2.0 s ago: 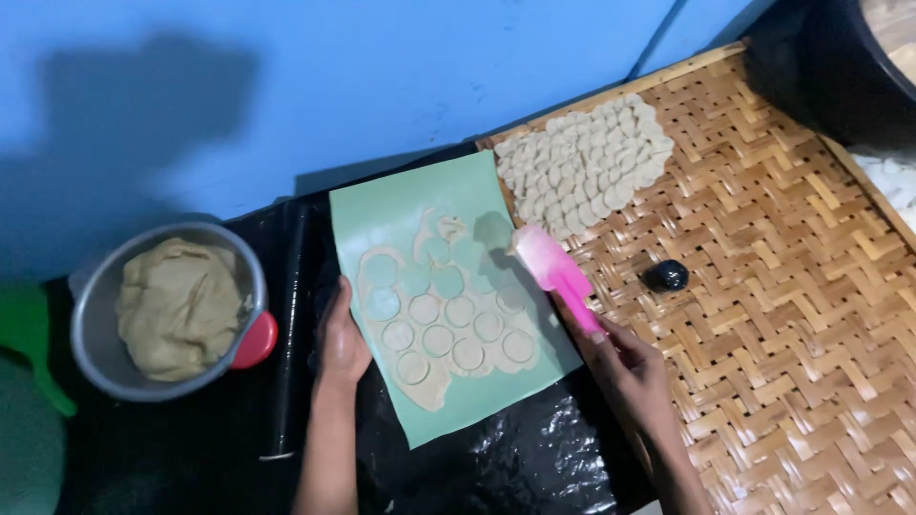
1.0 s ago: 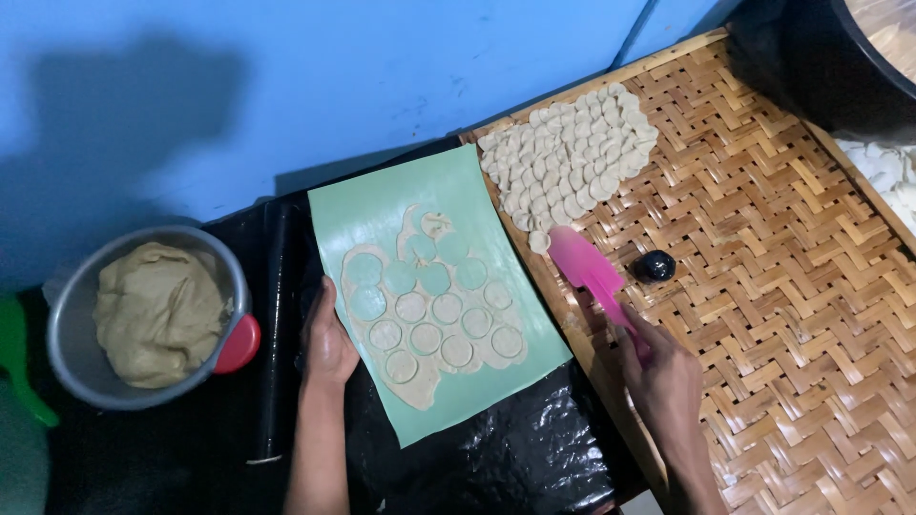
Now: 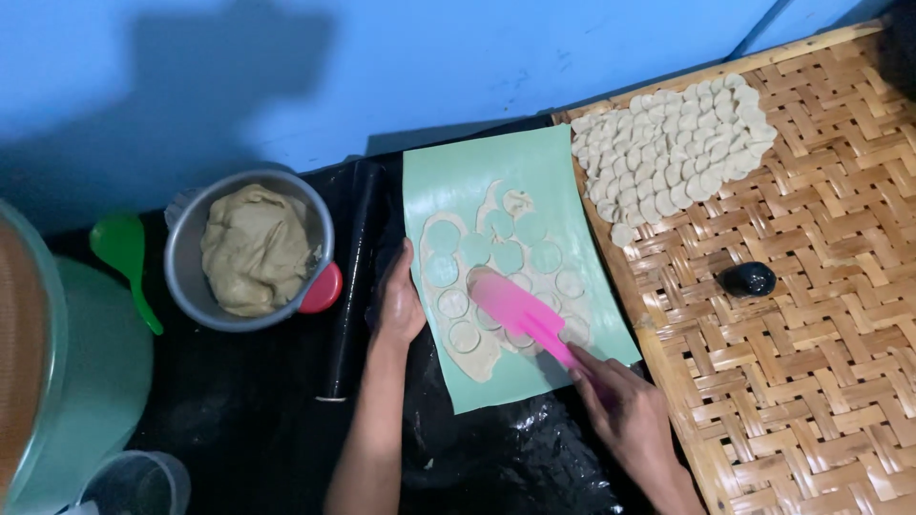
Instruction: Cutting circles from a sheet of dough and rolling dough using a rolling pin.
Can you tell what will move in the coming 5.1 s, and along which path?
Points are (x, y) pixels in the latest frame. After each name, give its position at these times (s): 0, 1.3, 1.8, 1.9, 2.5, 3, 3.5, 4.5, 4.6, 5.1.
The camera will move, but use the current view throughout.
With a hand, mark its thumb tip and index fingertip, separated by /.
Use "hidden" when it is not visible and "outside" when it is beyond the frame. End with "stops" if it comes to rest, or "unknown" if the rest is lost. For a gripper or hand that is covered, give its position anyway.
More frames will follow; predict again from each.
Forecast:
pink spatula: (527, 315) (513, 320) (625, 280) (662, 275) (679, 272) (705, 273) (563, 306) (575, 310) (574, 310) (578, 301)
dough circle: (454, 303) (458, 297) (584, 238) (626, 230) (643, 230) stops
dough circle: (517, 289) (517, 289) (517, 289) (517, 289) (517, 289) (517, 289) (517, 289) (517, 289) (517, 289) (524, 271)
right hand: (577, 374)/(575, 342) (563, 373)/(560, 347) (651, 352)/(649, 329) (682, 346)/(683, 324) (699, 338)/(705, 321) (713, 349)/(731, 321) (607, 368)/(609, 340) (620, 367)/(621, 342) (619, 368)/(622, 343) (628, 368)/(622, 347)

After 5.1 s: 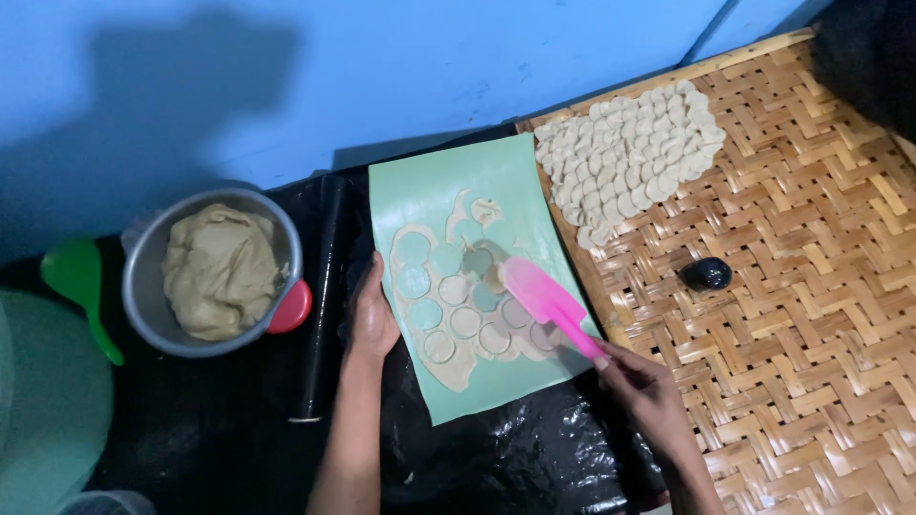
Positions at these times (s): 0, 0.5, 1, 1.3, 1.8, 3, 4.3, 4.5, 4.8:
pink spatula: (550, 303) (658, 264) (658, 268) (674, 269) (582, 297) (585, 301) (659, 272) (671, 259) (669, 263)
dough circle: (495, 276) (627, 223) (616, 227) stops
dough circle: (541, 286) (541, 286) (541, 286) (541, 286) (541, 286) (541, 286) (632, 229) (644, 213) (631, 220)
right hand: (600, 365)/(594, 345) (673, 330)/(678, 310) (673, 332)/(685, 310) (684, 335)/(697, 311) (622, 363)/(627, 335) (624, 359)/(629, 333) (677, 343)/(678, 321) (688, 328)/(692, 311) (683, 326)/(693, 308)

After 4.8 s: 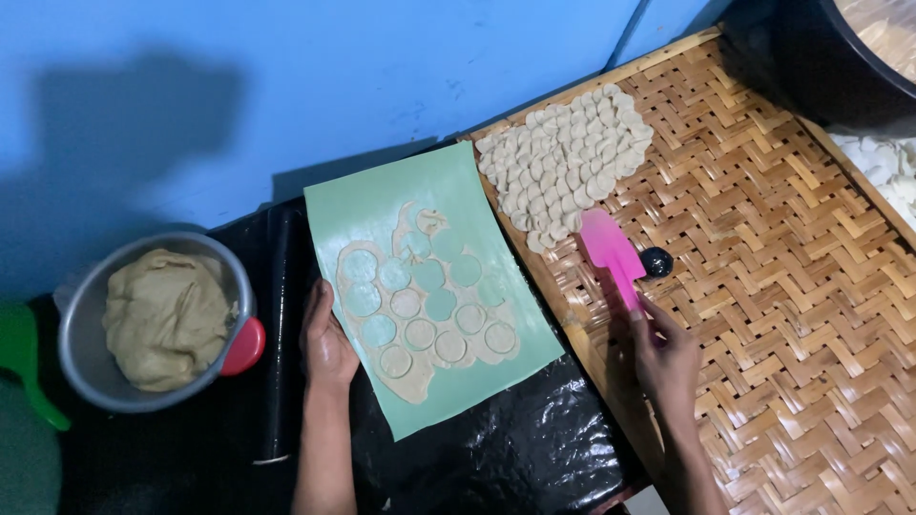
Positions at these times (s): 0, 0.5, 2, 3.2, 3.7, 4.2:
pink spatula: (614, 256) (615, 260) (561, 300) (562, 301) (547, 302) (557, 299)
green mat with cut dough sheet: (425, 285) (429, 286) (425, 223) stops
left hand: (325, 286)/(339, 268) (329, 288)/(344, 267) (329, 234)/(351, 214) stops
right hand: (634, 314)/(642, 296) (632, 317)/(645, 292) (601, 366)/(604, 340) (601, 367)/(602, 339) (591, 365)/(592, 333) (599, 362)/(602, 335)

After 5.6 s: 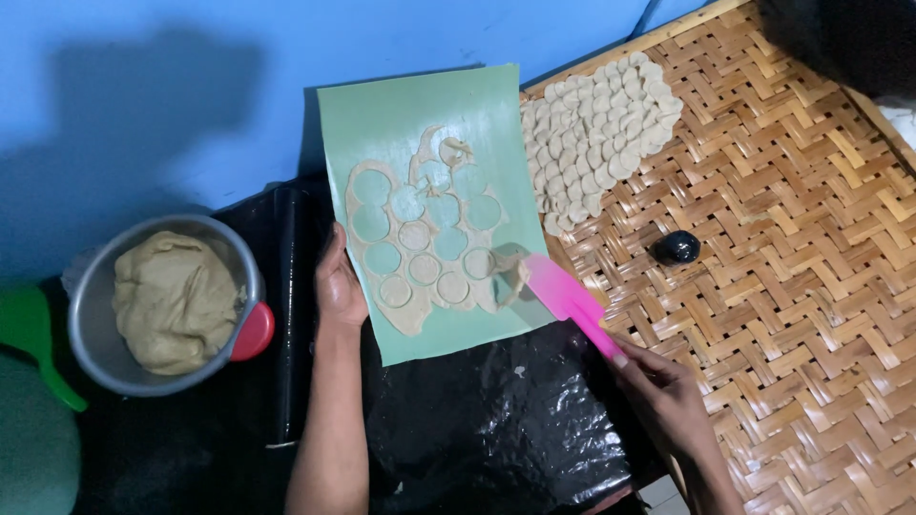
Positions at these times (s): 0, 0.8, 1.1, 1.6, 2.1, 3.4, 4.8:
pink spatula: (570, 300) (643, 237) (642, 233) (668, 237) (580, 258) (554, 302) (648, 227)
green mat with cut dough sheet: (434, 213) (435, 214) (434, 215) (436, 214) (440, 215) (469, 226) (464, 229)
dough circle: (520, 275) (613, 192) (610, 192) (613, 199) (613, 199) (613, 199) hidden
dough circle: (479, 263) (479, 263) (479, 263) (479, 263) (479, 263) (479, 263) (630, 183)
left hand: (335, 226)/(362, 206) (336, 225)/(360, 203) (337, 225)/(362, 206) (337, 223)/(361, 204) (344, 223)/(368, 200) (364, 221)/(390, 203) (362, 220)/(386, 200)
right hand: (620, 363)/(614, 341) (656, 308)/(658, 288) (656, 298)/(660, 279) (672, 309)/(688, 282) (609, 331)/(618, 301) (593, 366)/(595, 341) (662, 292)/(665, 273)

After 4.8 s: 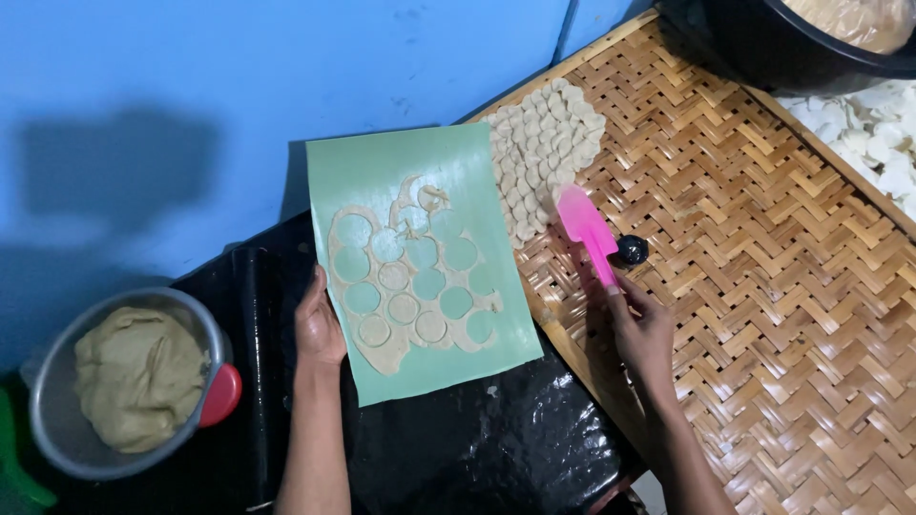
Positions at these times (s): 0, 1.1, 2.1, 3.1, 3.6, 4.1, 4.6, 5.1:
pink spatula: (590, 232) (505, 277) (456, 301) (465, 263) (464, 285) (455, 286) (453, 292) (551, 247)
dough circle: (560, 196) (543, 210) (543, 210) (543, 210) (543, 210) (543, 210) (543, 210) hidden
dough circle: (394, 276) (394, 276) (394, 276) (394, 276) (394, 276) (394, 276) (381, 281) (511, 210)
right hand: (613, 290)/(614, 272) (555, 339)/(550, 309) (511, 358)/(499, 326) (512, 328)/(506, 295) (515, 346)/(510, 316) (504, 334)/(500, 308) (511, 341)/(502, 316) (583, 312)/(582, 290)

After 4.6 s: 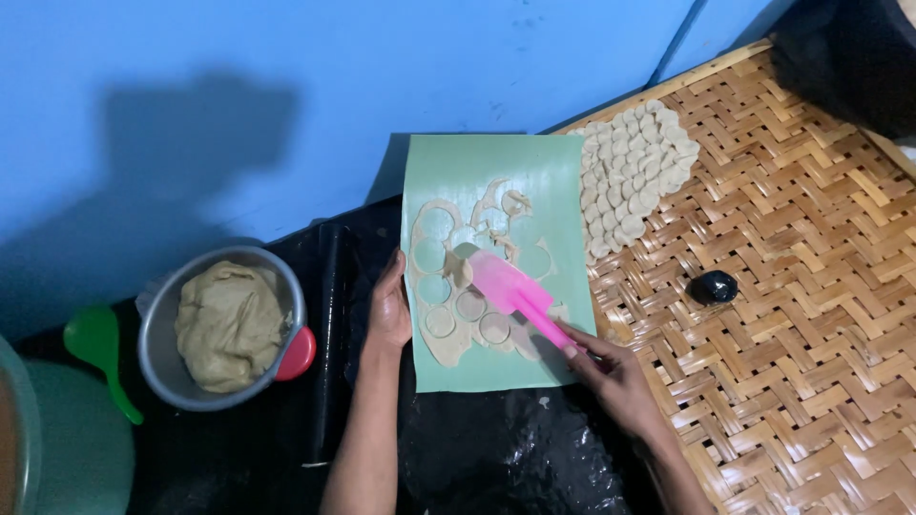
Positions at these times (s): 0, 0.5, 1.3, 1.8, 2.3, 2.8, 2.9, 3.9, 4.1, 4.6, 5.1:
pink spatula: (517, 293) (623, 265) (680, 259) (701, 259) (729, 267) (541, 316) (545, 319) (545, 326) (545, 327) (555, 316) (549, 326)
dough circle: (461, 269) (591, 222) (647, 217) stops
right hand: (569, 351)/(562, 325) (648, 336)/(649, 314) (689, 323)/(697, 302) (702, 337)/(717, 305) (712, 342)/(738, 313) (596, 379)/(594, 346) (600, 383)/(596, 351) (607, 397)/(601, 360) stops

